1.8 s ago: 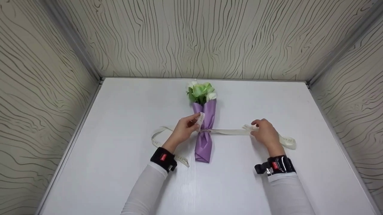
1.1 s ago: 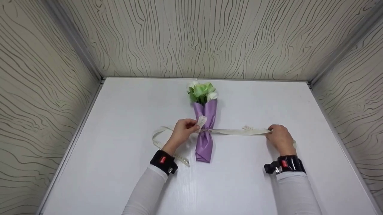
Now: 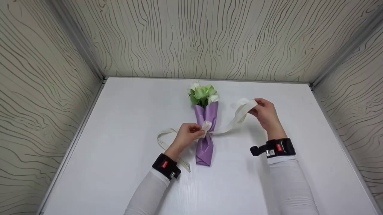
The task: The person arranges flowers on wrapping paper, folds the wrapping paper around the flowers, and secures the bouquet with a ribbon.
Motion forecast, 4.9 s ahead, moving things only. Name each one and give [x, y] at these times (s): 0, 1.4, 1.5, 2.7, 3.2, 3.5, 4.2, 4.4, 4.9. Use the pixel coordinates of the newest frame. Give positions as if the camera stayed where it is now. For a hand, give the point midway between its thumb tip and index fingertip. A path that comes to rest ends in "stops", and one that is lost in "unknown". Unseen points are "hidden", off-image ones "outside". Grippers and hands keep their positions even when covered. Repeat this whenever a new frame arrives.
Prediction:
left hand: [207, 136] [204, 136] [204, 135] [183, 118] [178, 123] [174, 117] [191, 120] [202, 132] [224, 156]
right hand: [254, 108] [201, 105] [204, 105] [212, 123] [216, 122] [218, 121] stops

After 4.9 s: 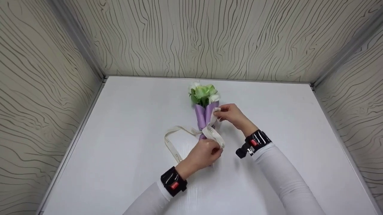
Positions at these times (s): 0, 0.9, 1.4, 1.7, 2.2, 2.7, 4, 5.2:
left hand: [225, 156] [211, 143] [211, 125] [208, 123] [201, 123] [199, 123] stops
right hand: [219, 119] [218, 119] [212, 120] [212, 119] [225, 135] [239, 140] [265, 130] [219, 140]

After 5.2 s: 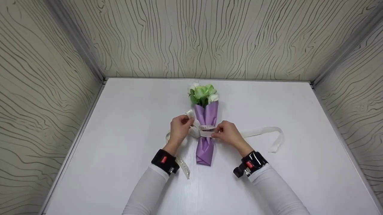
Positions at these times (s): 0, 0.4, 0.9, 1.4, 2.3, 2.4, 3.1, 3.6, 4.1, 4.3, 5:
left hand: [198, 125] [198, 125] [199, 125] [201, 127] [207, 141] [206, 141] [207, 126] [210, 127] [207, 126] [206, 126] [205, 123]
right hand: [219, 139] [216, 133] [215, 135] [216, 134] [217, 131] [217, 131] [216, 130] [217, 131] [222, 130] [225, 130] [225, 126]

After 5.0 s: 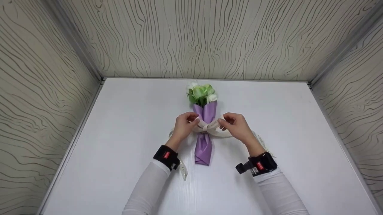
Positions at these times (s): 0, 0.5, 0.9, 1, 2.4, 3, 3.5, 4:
left hand: [203, 123] [197, 122] [187, 121] [186, 121] [174, 124] [172, 126] [171, 126] [170, 124]
right hand: [223, 126] [229, 120] [234, 120] [235, 120] [247, 128] [251, 129] [250, 132] [249, 133]

